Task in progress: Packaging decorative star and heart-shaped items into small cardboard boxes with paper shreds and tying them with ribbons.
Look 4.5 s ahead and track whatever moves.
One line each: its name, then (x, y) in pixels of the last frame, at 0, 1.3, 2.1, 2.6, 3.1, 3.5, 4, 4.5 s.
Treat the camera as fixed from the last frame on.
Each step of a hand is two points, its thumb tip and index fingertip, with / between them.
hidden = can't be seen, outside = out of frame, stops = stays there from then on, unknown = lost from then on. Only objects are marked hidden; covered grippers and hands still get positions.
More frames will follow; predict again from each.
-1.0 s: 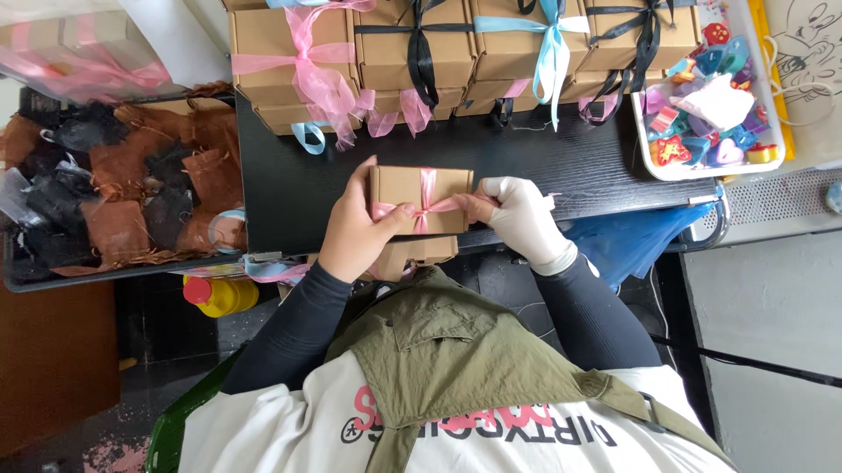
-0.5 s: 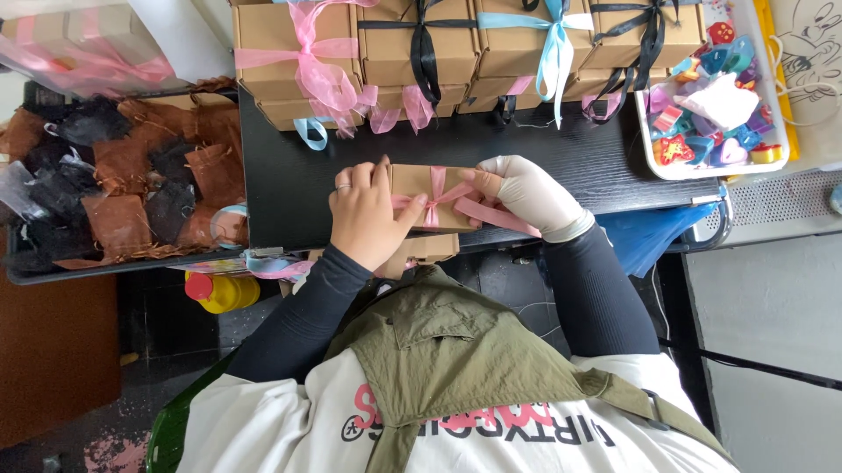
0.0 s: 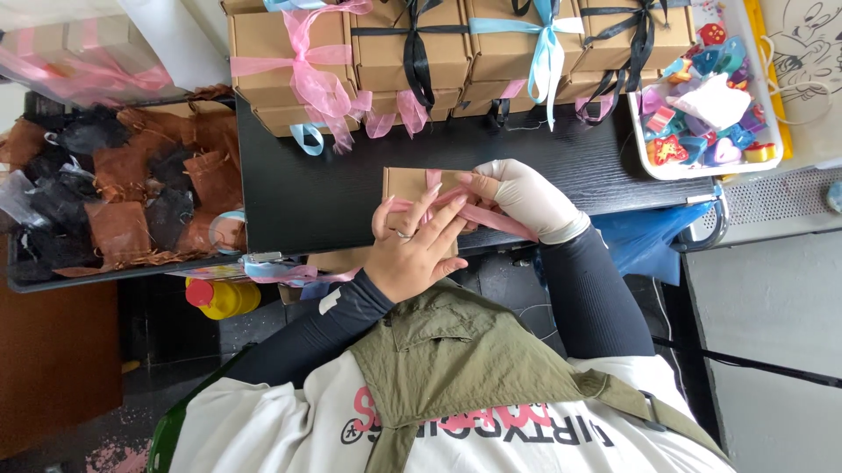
left hand: (466, 260)/(463, 216) (436, 214)/(427, 209) (439, 202)/(425, 212) (441, 205)/(432, 204) (462, 227)/(429, 201) (412, 229)/(406, 178) (415, 221)/(394, 224) (392, 221)/(375, 228)
right hand: (469, 174)/(464, 198) (462, 189)/(469, 209) (449, 233)/(450, 210) (454, 239)/(463, 237) (492, 211)/(494, 202) (459, 253)/(470, 251) (447, 192)/(450, 151) (464, 198)/(461, 189)

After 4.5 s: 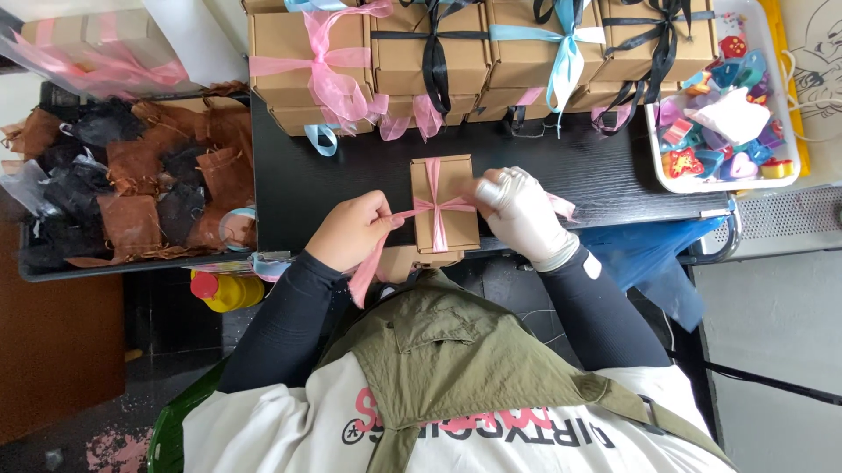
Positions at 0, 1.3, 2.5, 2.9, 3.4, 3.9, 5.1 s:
left hand: (400, 221)/(383, 227) (435, 215)/(453, 193) (436, 213)/(441, 218) (446, 222)/(452, 216) (429, 218)/(440, 196) (439, 215)/(440, 212) (387, 218)/(365, 197)
right hand: (474, 200)/(472, 191) (475, 214)/(458, 207) (486, 193)/(489, 215) (494, 183)/(477, 194) (428, 264)/(447, 260) (448, 218)/(467, 218) (476, 204)/(487, 208)

